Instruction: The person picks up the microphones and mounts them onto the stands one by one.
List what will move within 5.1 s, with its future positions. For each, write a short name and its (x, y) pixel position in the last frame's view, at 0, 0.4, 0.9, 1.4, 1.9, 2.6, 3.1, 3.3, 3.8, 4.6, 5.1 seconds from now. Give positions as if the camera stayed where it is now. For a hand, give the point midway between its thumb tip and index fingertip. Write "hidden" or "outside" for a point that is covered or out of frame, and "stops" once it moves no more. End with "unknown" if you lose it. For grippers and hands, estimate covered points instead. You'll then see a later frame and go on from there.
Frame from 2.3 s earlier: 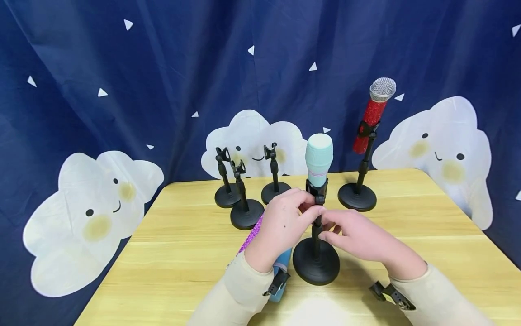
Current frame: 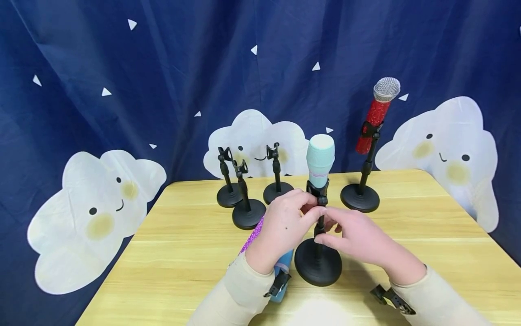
mint green microphone: (319, 169) (320, 170) (319, 170) (318, 169) (320, 170) (319, 170) (319, 171) (318, 171) (319, 171) (324, 158) (324, 138)
black microphone stand: (318, 235) (319, 235) (319, 236) (319, 235) (319, 236) (319, 239) (321, 235) (321, 234) (321, 233) (325, 215) (325, 189)
left hand: (322, 209) (322, 209) (321, 209) (321, 210) (321, 210) (319, 212) (313, 252) (311, 272) (309, 286) (318, 263) (320, 234)
right hand: (318, 234) (320, 237) (319, 236) (320, 236) (317, 234) (318, 237) (322, 260) (325, 272) (324, 282) (329, 265) (326, 229)

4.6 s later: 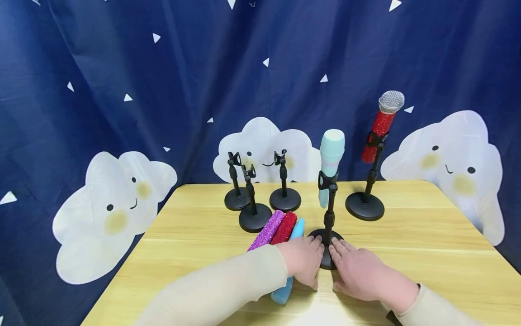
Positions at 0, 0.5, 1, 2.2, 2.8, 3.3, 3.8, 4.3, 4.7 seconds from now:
mint green microphone: (330, 166) (330, 147) (331, 137) stops
black microphone stand: (329, 220) (329, 195) (329, 181) stops
blue microphone: (285, 283) (285, 283) (285, 283) (285, 283) (289, 264) (305, 227) (327, 206) (336, 199) (345, 187)
black microphone stand: (283, 178) (283, 178) (283, 178) (283, 178) (283, 178) (283, 178) (283, 179) (286, 179) (304, 185)
left hand: (321, 268) (324, 239) (327, 224) (285, 213) (255, 223) (278, 194) (285, 167) (288, 169) (305, 178)
right hand: (332, 270) (331, 235) (330, 216) (301, 234) (296, 258) (313, 235) (331, 220) (335, 216) (343, 199)

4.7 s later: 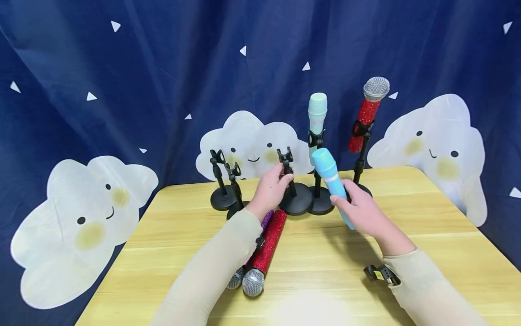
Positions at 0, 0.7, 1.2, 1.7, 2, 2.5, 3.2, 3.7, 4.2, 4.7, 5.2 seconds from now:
blue microphone: (335, 187) (327, 187) (314, 193) (307, 198) (309, 208) (309, 209) (301, 198) (301, 196) (301, 196) (308, 196) (310, 197)
black microphone stand: (291, 180) (310, 234) (311, 255) (310, 256) (310, 256) (310, 257) (304, 246) stops
left hand: (292, 173) (313, 228) (315, 244) (313, 249) (315, 248) (315, 249) (308, 240) (305, 236) stops
right hand: (332, 192) (323, 191) (307, 201) (303, 212) (301, 217) (301, 212) (309, 260) (308, 273) (306, 271) stops

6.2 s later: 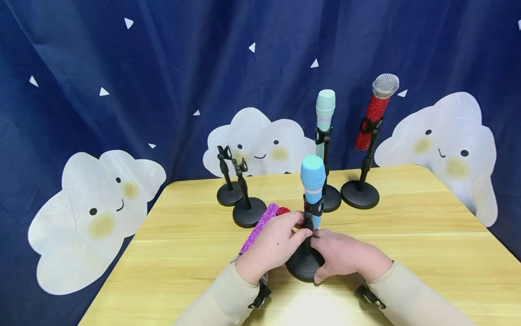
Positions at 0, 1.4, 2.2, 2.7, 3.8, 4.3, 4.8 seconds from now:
blue microphone: (313, 192) (304, 182) (301, 170) stops
black microphone stand: (307, 240) (306, 238) (304, 231) stops
left hand: (310, 230) (306, 219) (304, 209) stops
right hand: (311, 266) (302, 234) stops

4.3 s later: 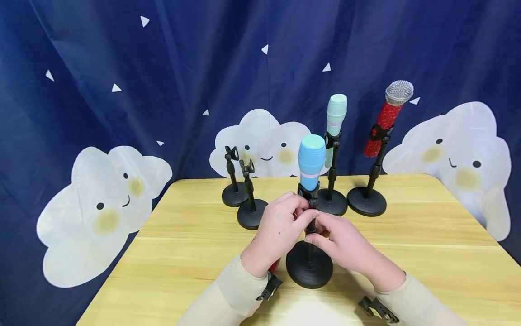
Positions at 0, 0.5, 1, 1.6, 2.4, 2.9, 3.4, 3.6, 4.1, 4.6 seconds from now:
blue microphone: (310, 173) (313, 173) (312, 172) (311, 172) (311, 173) (311, 173) (310, 173) (317, 161) (306, 141) (292, 132)
black microphone stand: (310, 235) (309, 234) (310, 234) (309, 234) (310, 236) (310, 235) (310, 235) (316, 222) (307, 196) (294, 181)
left hand: (311, 214) (311, 214) (310, 214) (310, 214) (304, 247) (283, 267) (300, 283) (306, 273) (300, 241) (289, 228)
right hand: (309, 238) (308, 240) (305, 239) (306, 241) (315, 269) (315, 278) (317, 291) (321, 277) (312, 242) (300, 224)

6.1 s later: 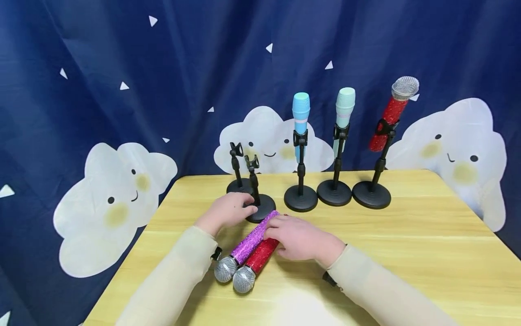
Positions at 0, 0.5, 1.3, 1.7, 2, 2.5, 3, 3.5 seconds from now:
red glitter microphone: (263, 254) (266, 253) (260, 242) (290, 240) (304, 214) (316, 184) (314, 178) (309, 180)
black microphone stand: (256, 188) (256, 189) (267, 182) (278, 201) (281, 199) (300, 226) (310, 236) (310, 236)
purple glitter microphone: (249, 244) (249, 244) (241, 221) (218, 216) (221, 210) stops
left hand: (255, 205) (254, 184) (265, 176) (278, 197) (279, 205) (300, 224) (312, 233) (311, 235)
right hand: (270, 245) (268, 250) (266, 247) (294, 246) (306, 224) (311, 191) (309, 181) (302, 192)

